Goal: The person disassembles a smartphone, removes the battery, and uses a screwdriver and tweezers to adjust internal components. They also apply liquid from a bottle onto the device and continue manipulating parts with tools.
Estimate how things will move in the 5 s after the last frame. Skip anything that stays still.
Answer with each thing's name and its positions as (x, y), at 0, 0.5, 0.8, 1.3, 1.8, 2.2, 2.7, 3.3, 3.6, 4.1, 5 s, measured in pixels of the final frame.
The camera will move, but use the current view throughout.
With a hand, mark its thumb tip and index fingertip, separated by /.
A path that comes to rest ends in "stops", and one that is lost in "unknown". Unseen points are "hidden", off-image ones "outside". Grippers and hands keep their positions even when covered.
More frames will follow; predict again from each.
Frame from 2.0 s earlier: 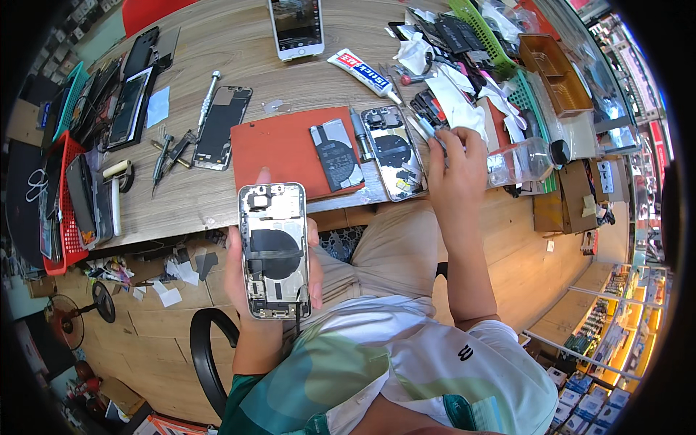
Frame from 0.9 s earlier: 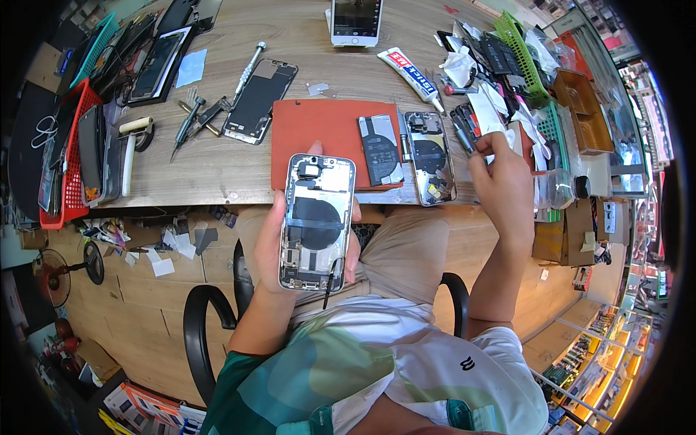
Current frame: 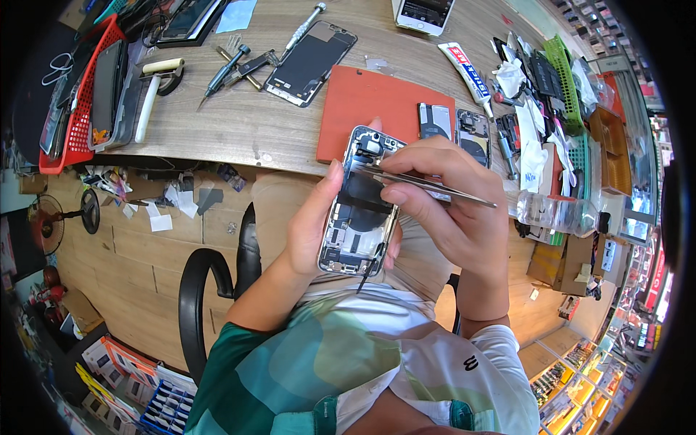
opened smartphone housing: (362, 202) (362, 202) (362, 202) (362, 201) (363, 201) (363, 202) (363, 203) (362, 205) (359, 201) (356, 201) (374, 221)
metal tweezers: (430, 186) (418, 178) (419, 175) (420, 170) (418, 170) (416, 169) (410, 169) (396, 167) (429, 145) (420, 147) (455, 198)
left hand: (332, 156)/(375, 128) (332, 155)/(376, 129) (333, 154)/(377, 129) (334, 155)/(377, 132) (334, 156)/(377, 132) (335, 155)/(378, 131) (334, 159)/(377, 135) (331, 161)/(382, 146) (324, 155)/(382, 144) (322, 152)/(398, 166) (339, 166)/(398, 148)
right hand: (387, 199)/(392, 170) (378, 185)/(381, 161) (377, 182)/(381, 160) (380, 182)/(382, 159) (376, 183)/(380, 160) (377, 179)/(378, 158) (373, 175)/(374, 163) (366, 177)/(368, 166) (387, 158)/(398, 156) (381, 163)/(383, 150) (426, 208)/(423, 180)

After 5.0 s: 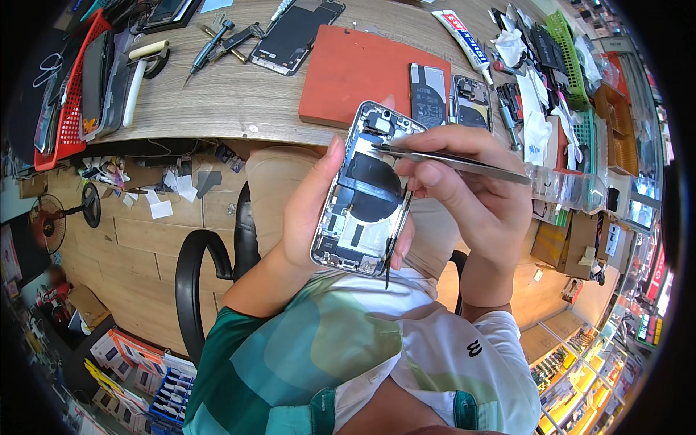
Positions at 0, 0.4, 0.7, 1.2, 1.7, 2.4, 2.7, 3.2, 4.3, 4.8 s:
opened smartphone housing: (367, 190) (367, 195) (368, 195) (376, 203) (374, 208) (371, 211) (362, 196) (337, 166) (345, 166) (343, 167)
metal tweezers: (454, 162) (441, 162) (439, 160) (443, 134) (444, 135) (449, 154) (544, 127) hidden hidden hidden
thick gray screwdriver: (508, 120) (508, 120) (508, 120) hidden hidden hidden hidden (502, 123) (516, 108) (453, 136)
left hand: (326, 131)/(392, 114) (335, 134)/(393, 121) (337, 137)/(394, 124) (348, 148)/(413, 175) (352, 149)/(418, 216) (348, 149)/(417, 204) (326, 139)/(386, 128) (290, 109)/(359, 80) (310, 112)/(368, 87) (308, 108)/(371, 89)
right hand: (421, 172)/(418, 143) (403, 170)/(399, 144) (402, 169)/(398, 146) (407, 156)/(402, 142) (408, 156)/(405, 147) (413, 164)/(406, 148) (498, 110)/(495, 93) (504, 116)/(515, 103) (531, 103)/(531, 93) (464, 149)/(477, 123)

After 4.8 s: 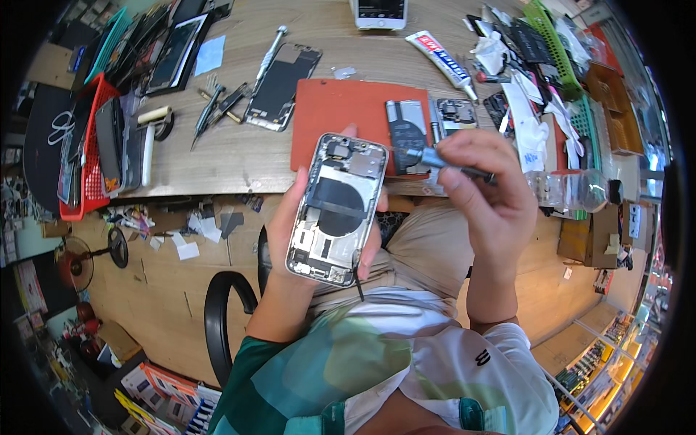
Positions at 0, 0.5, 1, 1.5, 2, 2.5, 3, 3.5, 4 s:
thick gray screwdriver: (440, 162) (365, 181) (364, 176) (364, 176) (363, 178) (364, 177) (366, 176) stops
right hand: (444, 177)/(451, 151) (377, 193)/(374, 177) (377, 187)/(376, 172) (375, 186)/(375, 171) (369, 192)/(375, 159) (369, 193)/(370, 161) (370, 192)/(375, 157) (373, 194)/(373, 161) (385, 190)/(380, 164)

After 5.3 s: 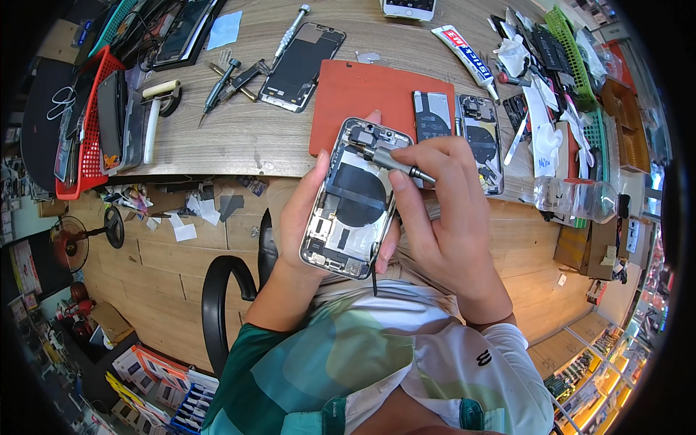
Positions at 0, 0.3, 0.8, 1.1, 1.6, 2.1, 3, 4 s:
metal tweezers: (517, 138) (517, 138) (517, 138) hidden hidden hidden (578, 130) (422, 127)
thick gray screwdriver: (389, 161) (410, 158) (535, 117) (515, 110) (504, 115) stops
white paper slip with blue writing: (541, 129) (541, 129) (541, 129) (541, 129) (541, 129) (550, 102) (524, 110) (524, 110)
left hand: (315, 147)/(375, 121) (313, 143)/(374, 118) (317, 142)/(375, 114) (316, 142)/(373, 115) (316, 141)/(371, 115) (317, 145)/(369, 119) (319, 146)/(369, 119) (325, 145)/(395, 175)
right hand: (401, 180)/(402, 153) (425, 174)/(431, 149) (527, 121)/(538, 129) (509, 115)/(522, 121) (518, 117)/(528, 119) (525, 120)/(528, 111) (561, 117)/(551, 103) (386, 150)/(382, 135)

